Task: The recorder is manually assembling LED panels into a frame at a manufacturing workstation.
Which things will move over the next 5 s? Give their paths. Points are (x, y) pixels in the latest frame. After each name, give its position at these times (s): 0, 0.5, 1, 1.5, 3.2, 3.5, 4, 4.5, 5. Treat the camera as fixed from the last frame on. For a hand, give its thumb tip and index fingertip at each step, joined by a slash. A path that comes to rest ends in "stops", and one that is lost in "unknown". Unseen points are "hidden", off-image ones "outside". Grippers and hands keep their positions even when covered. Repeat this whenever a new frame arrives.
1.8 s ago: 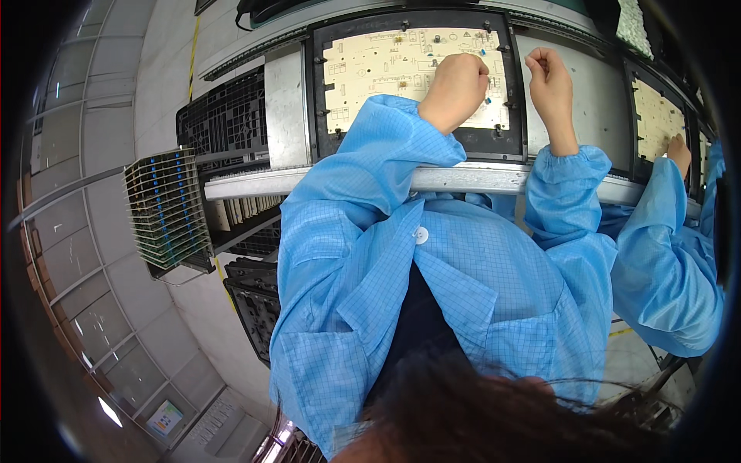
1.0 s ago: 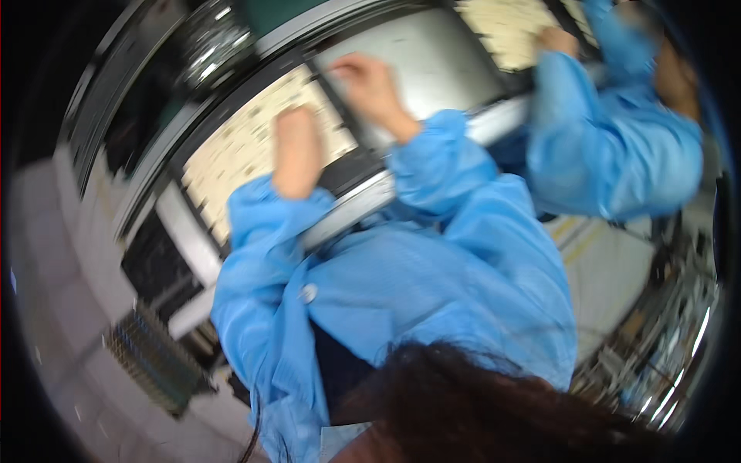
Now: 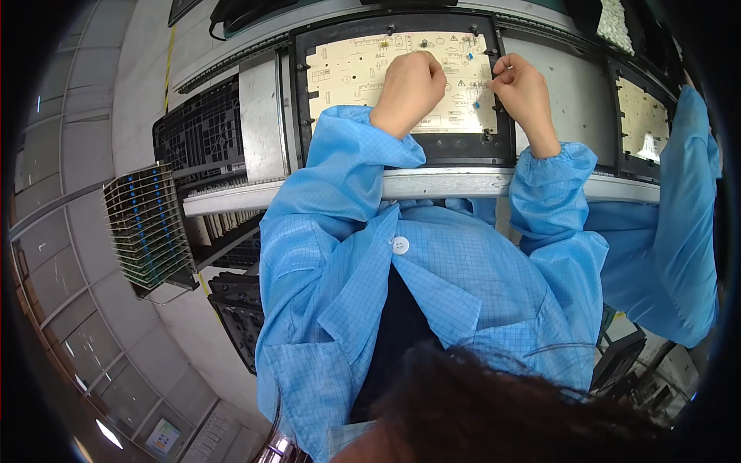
black carrier frame with cream circuit board: (399, 88) (399, 88) (399, 88) (399, 88) (412, 92) (481, 88) (490, 89) (500, 91) (514, 94)
black carrier frame: hidden hidden hidden hidden (250, 330) (250, 330) (250, 330) (262, 307) (254, 329)
left hand: (440, 73)/(435, 72) (414, 56)/(414, 53) (450, 76)/(452, 75) (466, 82)/(467, 85) outside (300, 53)/(298, 34) (254, 305)/(243, 309) (285, 364)/(294, 361) (291, 396)/(274, 390)
right hand: (493, 80)/(498, 72) (490, 81)/(491, 74) (499, 45)/(499, 41) (535, 69)/(535, 67) (513, 93)/(517, 76) (573, 104)/(580, 95) (414, 126)/(418, 121) (437, 92)/(452, 84) (254, 271)/(244, 253)

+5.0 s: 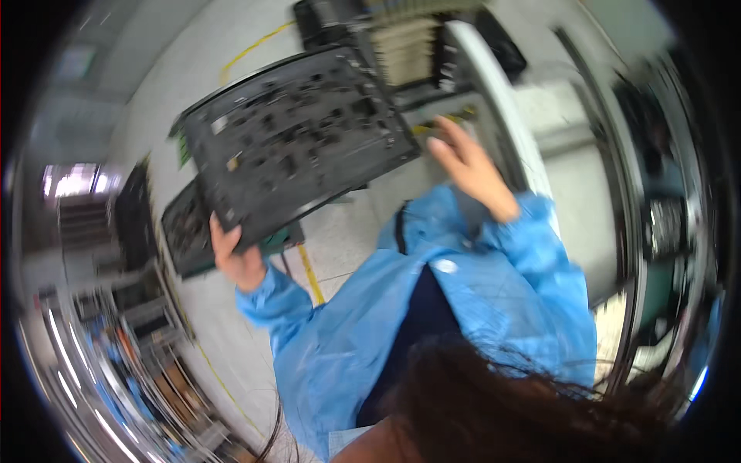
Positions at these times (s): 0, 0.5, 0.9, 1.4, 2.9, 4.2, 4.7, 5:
black carrier frame: (299, 139) (549, 165) (579, 179) (572, 170) (580, 188) stops
cream circuit board panel: hidden hidden hidden hidden (633, 98) (589, 185) stops
left hand: (231, 231)/(219, 199) (489, 90)/(501, 96) (559, 97)/(559, 111) (543, 102)/(546, 104) (542, 104)/(547, 60) (586, 117)/(603, 113) (601, 127)/(606, 123) (598, 125)/(601, 123)
right hand: (440, 146)/(443, 122) (593, 245)/(589, 233) (597, 253)/(596, 245) (594, 250)/(591, 243) (674, 169)/(664, 146) (628, 248)/(637, 243) (623, 233)/(622, 241) (627, 202)/(633, 202)

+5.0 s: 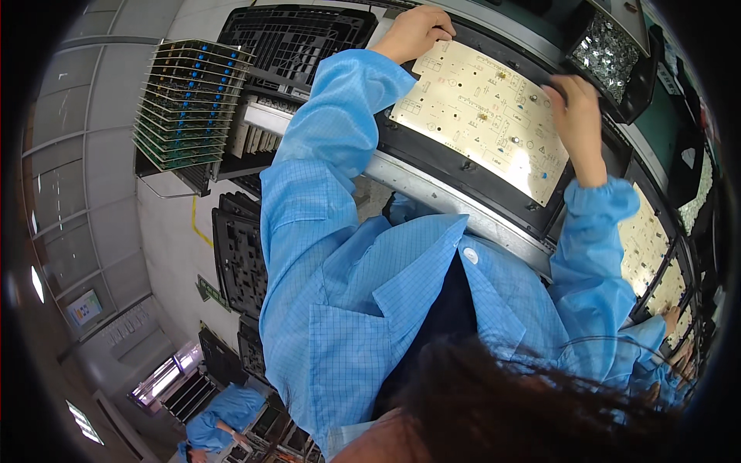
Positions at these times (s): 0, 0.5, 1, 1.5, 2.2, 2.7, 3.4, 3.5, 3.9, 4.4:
left hand: (445, 35)/(447, 30) (422, 53)/(424, 37) (425, 47)/(429, 41) (387, 90)/(394, 79) (390, 98)/(396, 98) (400, 107)/(406, 92) (393, 116)/(404, 113) (399, 114)/(413, 108) (384, 115)/(378, 93) (379, 109)/(372, 92)
right hand: (551, 86)/(559, 77) (527, 71)/(520, 60) (586, 161)/(588, 142) (583, 136)/(583, 133) (562, 191)/(570, 181) (554, 193)/(561, 184) (481, 176)/(488, 166) (469, 167)/(473, 157) (558, 75)/(564, 72) (598, 53)/(601, 49)

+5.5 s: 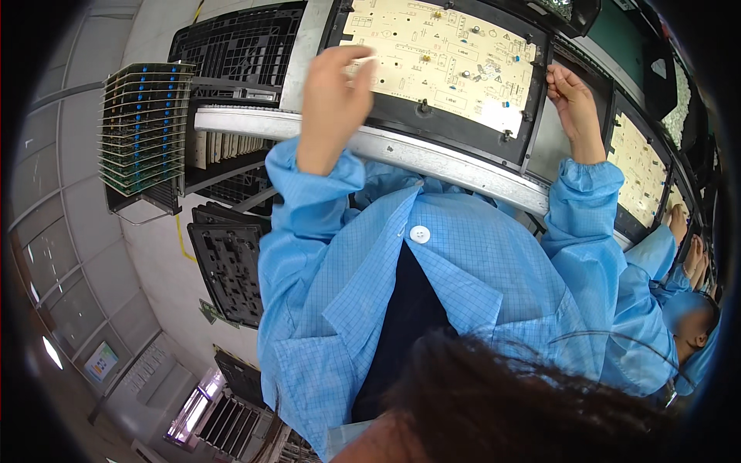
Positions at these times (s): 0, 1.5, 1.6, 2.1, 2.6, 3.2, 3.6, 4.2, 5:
left hand: (373, 65)/(371, 53) (492, 27)/(488, 30) (495, 27)/(491, 29) (467, 61)/(460, 52) (475, 49)/(473, 44) (501, 28)/(498, 28) (497, 30)/(494, 30) (499, 31)/(498, 30) (485, 71)/(478, 66)
right hand: (556, 72)/(547, 65) (555, 69)/(548, 60) (553, 69)/(548, 59) (525, 37)/(527, 31) (527, 35)/(535, 26) outside outside (552, 5)/(551, 6) (535, 43)/(541, 34)

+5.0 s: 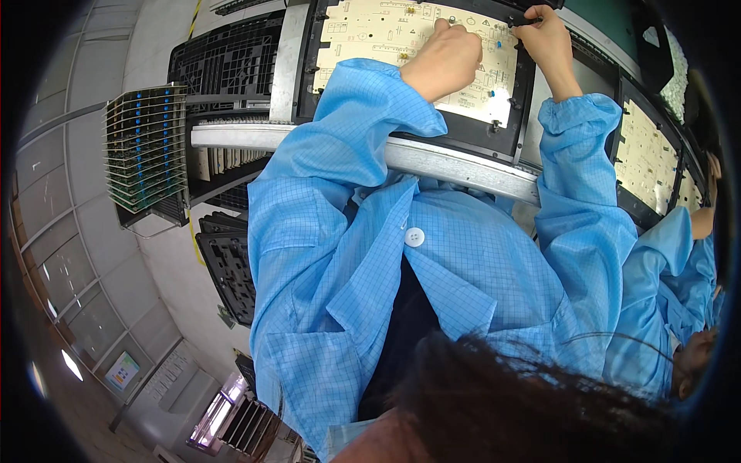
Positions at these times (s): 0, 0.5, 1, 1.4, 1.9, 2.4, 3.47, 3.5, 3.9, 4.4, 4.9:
black carrier frame: (417, 64) (417, 64) (417, 64) (417, 64) (417, 64) (417, 64) (417, 64) (417, 64) (417, 64) (417, 64) (445, 67)
cream circuit board panel: (417, 58) (417, 58) (417, 58) (417, 58) (417, 58) (417, 58) (417, 58) (417, 58) (417, 58) (417, 58) (447, 63)
left hand: (475, 62)/(468, 57) (476, 54)/(474, 51) (486, 66)/(486, 60) (493, 74)/(491, 68) (472, 54)/(479, 46) (473, 66)/(470, 57) (498, 71)/(498, 66) (499, 72)/(499, 67) (507, 78)/(505, 75) (471, 53)/(483, 37) (315, 85)/(318, 67)
right hand: (525, 27)/(531, 18) (526, 29)/(529, 22) outside outside (516, 0)/(517, 0) (517, 75)/(526, 69) (547, 62)/(548, 60) (548, 66)/(549, 65) (542, 82)/(543, 80) (530, 78)/(533, 73) (525, 94)/(526, 78)

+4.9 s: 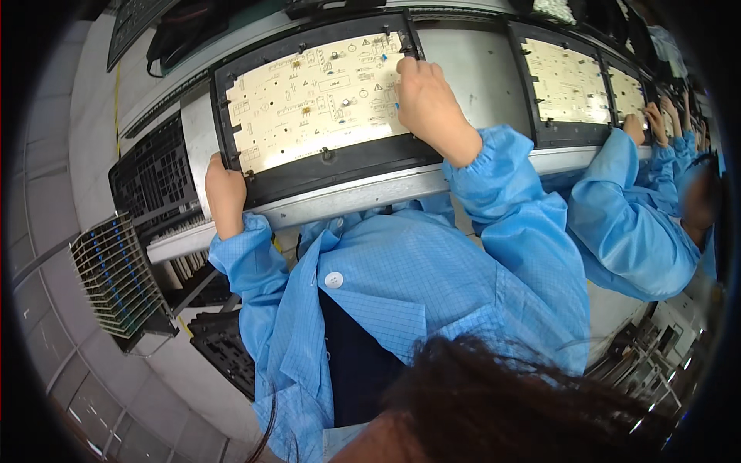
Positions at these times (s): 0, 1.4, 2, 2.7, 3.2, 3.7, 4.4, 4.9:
black carrier frame: (320, 106) (298, 136) stops
cream circuit board panel: (320, 102) (298, 136) stops
black carrier frame: (227, 353) (236, 370) (161, 298) (166, 188) (153, 245) stops
cream circuit board panel: hidden hidden hidden hidden hidden (121, 329) (108, 291) (198, 130)
left hand: (227, 170)/(225, 152) (276, 393)/(290, 389) (174, 325)/(178, 318) (140, 191)/(146, 195) (127, 235)/(115, 253) (128, 315)/(120, 332) (173, 301)/(134, 292) (137, 151)/(127, 123)
right hand: (411, 89)/(405, 73) (208, 323)/(204, 313) (243, 205)/(239, 193) (261, 153)/(276, 144) (258, 149)/(250, 118) (233, 168)/(217, 153) (165, 341)/(113, 317) (249, 43)/(240, 43)

